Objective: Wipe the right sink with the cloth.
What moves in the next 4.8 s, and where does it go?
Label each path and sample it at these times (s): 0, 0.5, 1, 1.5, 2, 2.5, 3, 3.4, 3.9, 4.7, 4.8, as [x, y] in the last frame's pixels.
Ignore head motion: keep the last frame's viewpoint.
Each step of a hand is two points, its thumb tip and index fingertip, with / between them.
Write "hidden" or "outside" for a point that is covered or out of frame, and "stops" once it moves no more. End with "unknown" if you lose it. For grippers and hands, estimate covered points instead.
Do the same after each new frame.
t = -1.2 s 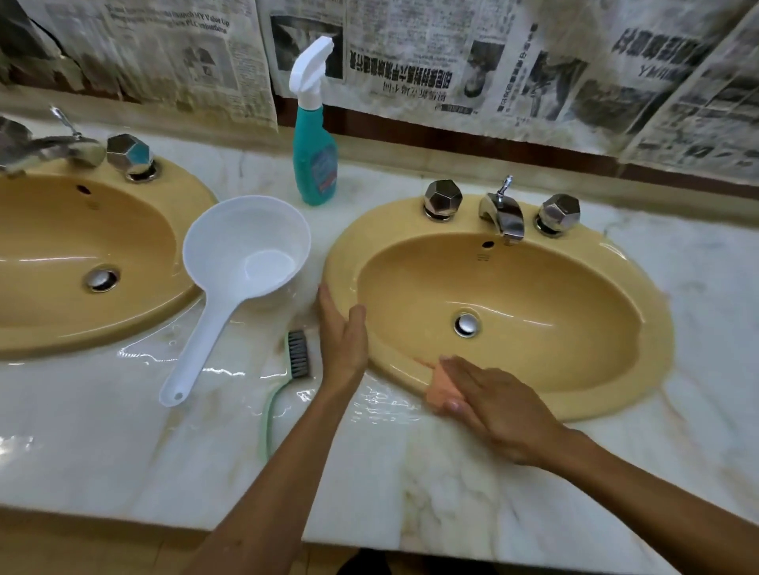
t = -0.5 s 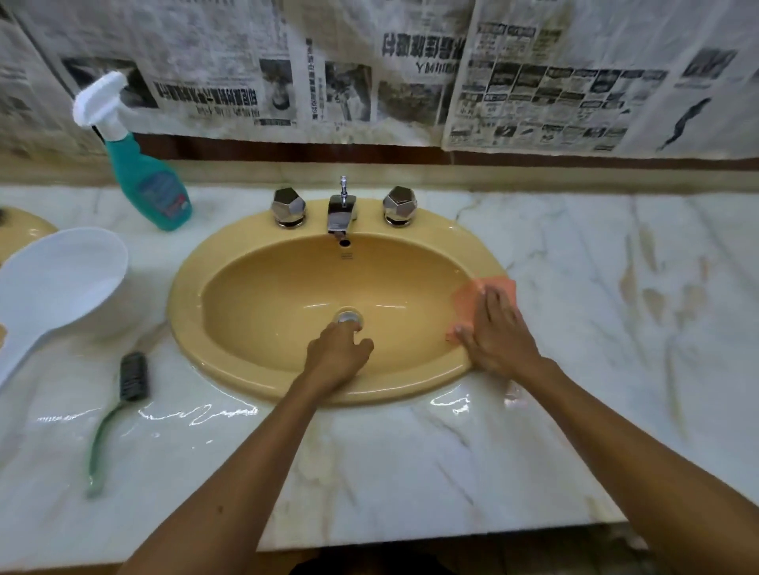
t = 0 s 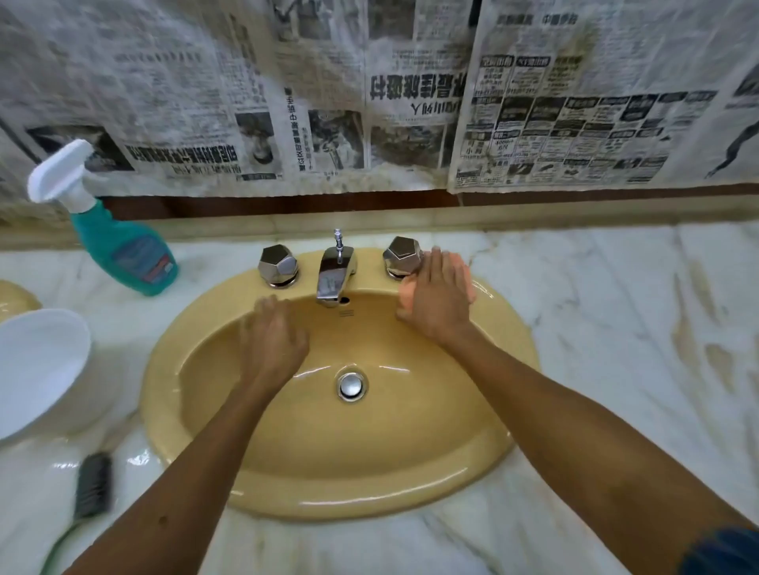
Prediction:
orange cloth: [436, 282] [444, 258] [384, 255] [343, 263] [334, 261] [315, 263] [284, 261] [267, 259] [284, 305] [238, 450] [231, 462]
left hand: [296, 334]/[285, 315] [257, 290]/[253, 276] [258, 295]/[253, 280] [259, 297]/[255, 282] [261, 296]/[257, 279] [234, 300]/[230, 279] [211, 305]/[211, 287] [203, 310]/[203, 285] [187, 303]/[200, 285] [217, 390]/[213, 361] [215, 402]/[243, 397]
right hand: [398, 310]/[429, 250] [446, 221]/[439, 233] [387, 274]/[384, 247] [305, 291]/[319, 266] [308, 264]/[325, 247] [292, 272]/[332, 261] [252, 262]/[268, 251] [244, 298]/[249, 282] [257, 320]/[270, 286] [212, 463]/[229, 469] [231, 455]/[204, 478]

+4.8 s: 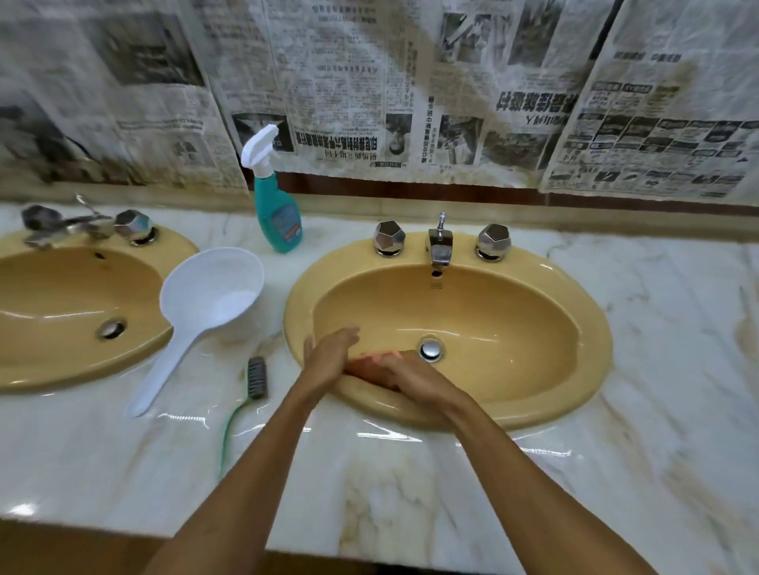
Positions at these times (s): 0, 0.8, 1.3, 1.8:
orange cloth: [375, 368] [377, 455] [209, 456] [177, 420]
left hand: [348, 332]/[361, 335] [366, 422]/[371, 410] [194, 432]/[205, 422] [155, 392]/[167, 398]
right hand: [373, 363]/[356, 375] [391, 432]/[387, 435] [234, 420]/[226, 420] [218, 392]/[219, 372]

